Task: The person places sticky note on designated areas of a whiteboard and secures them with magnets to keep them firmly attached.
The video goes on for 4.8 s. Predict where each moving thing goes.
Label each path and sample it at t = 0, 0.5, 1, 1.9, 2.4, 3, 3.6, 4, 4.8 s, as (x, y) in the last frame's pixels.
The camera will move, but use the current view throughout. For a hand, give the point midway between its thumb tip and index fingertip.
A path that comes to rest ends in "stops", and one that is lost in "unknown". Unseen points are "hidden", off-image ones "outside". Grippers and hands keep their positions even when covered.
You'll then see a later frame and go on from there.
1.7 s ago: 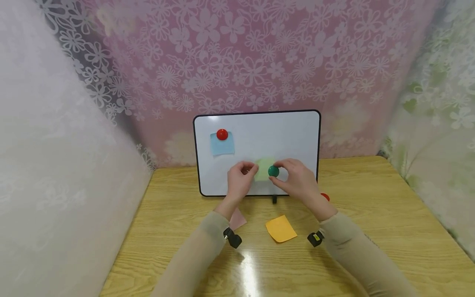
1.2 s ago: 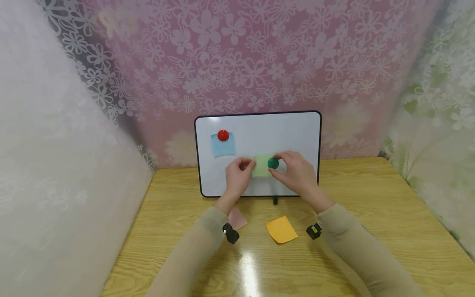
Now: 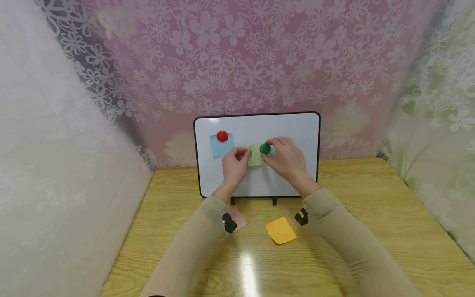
light green sticky note: (258, 154) (258, 150) (261, 146) stops
round green magnet: (265, 148) (263, 144) (265, 137) stops
left hand: (255, 150) (254, 146) (257, 141) (259, 141) (258, 141) (258, 142) (257, 142) (255, 143) (263, 171)
right hand: (270, 149) (268, 144) (269, 138) (269, 137) (269, 137) (267, 136) (269, 138) (272, 142) (281, 163)

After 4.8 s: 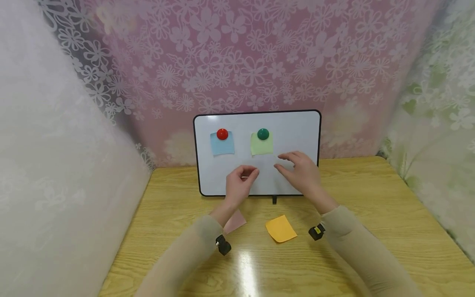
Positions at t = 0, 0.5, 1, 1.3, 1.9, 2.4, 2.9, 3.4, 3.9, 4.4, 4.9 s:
left hand: (263, 170) (261, 193) (257, 204) (255, 211) (250, 220) (242, 220) (236, 211) (232, 208) (232, 212) stops
right hand: (281, 162) (291, 181) (303, 191) (310, 199) (320, 206) (327, 209) (329, 203) (334, 199) (330, 198) (327, 197) (326, 198)

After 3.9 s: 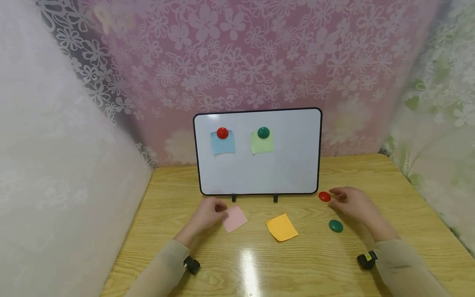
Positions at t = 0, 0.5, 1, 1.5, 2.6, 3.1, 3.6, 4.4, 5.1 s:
pink sticky note: (235, 219) (235, 219) (234, 219) (234, 219) (234, 218) (234, 218) (234, 216) (236, 213) (236, 209)

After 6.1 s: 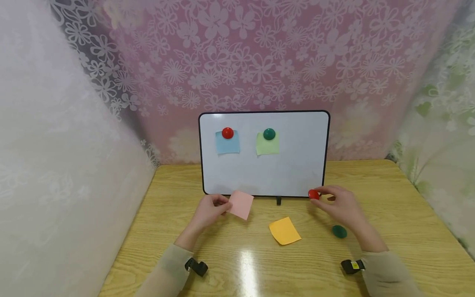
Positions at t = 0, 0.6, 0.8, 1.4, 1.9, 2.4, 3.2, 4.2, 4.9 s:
pink sticky note: (240, 205) (240, 200) (240, 198) (239, 195) (236, 193) (233, 190) (232, 186) (230, 182) (229, 182)
round red magnet: (314, 195) (293, 193) (287, 192) (277, 189) (265, 189) (253, 184) (240, 180) (234, 176) (233, 174)
left hand: (236, 204) (236, 201) (235, 200) (235, 198) (232, 196) (230, 193) (228, 189) (227, 185) (226, 185)
right hand: (317, 196) (297, 194) (291, 193) (281, 191) (268, 190) (257, 186) (244, 182) (238, 177) (237, 176)

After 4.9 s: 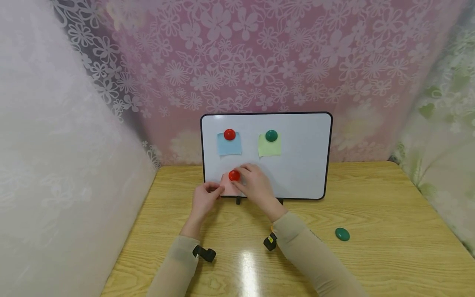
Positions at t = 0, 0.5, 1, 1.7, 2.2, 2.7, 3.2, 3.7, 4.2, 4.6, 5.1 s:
left hand: (228, 187) (228, 186) (228, 187) (228, 186) (229, 186) (228, 185) (227, 187) (228, 189) (232, 192) (238, 194) (249, 201)
right hand: (239, 177) (238, 177) (237, 175) (236, 174) (236, 174) (237, 175) (239, 177) (243, 177) (248, 181) (252, 184) (259, 187)

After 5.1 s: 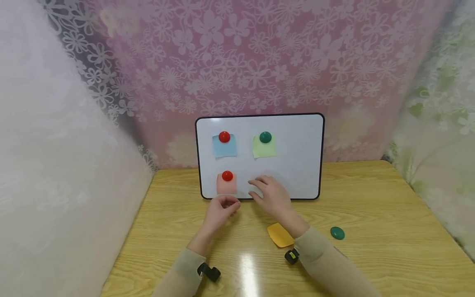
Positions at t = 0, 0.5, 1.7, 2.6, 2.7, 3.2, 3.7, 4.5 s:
left hand: (244, 203) (254, 210) (272, 225) (277, 225) (277, 226) (276, 231) stops
right hand: (254, 188) (265, 192) (293, 210) (323, 220) (324, 221) (335, 230) (339, 235) (340, 235)

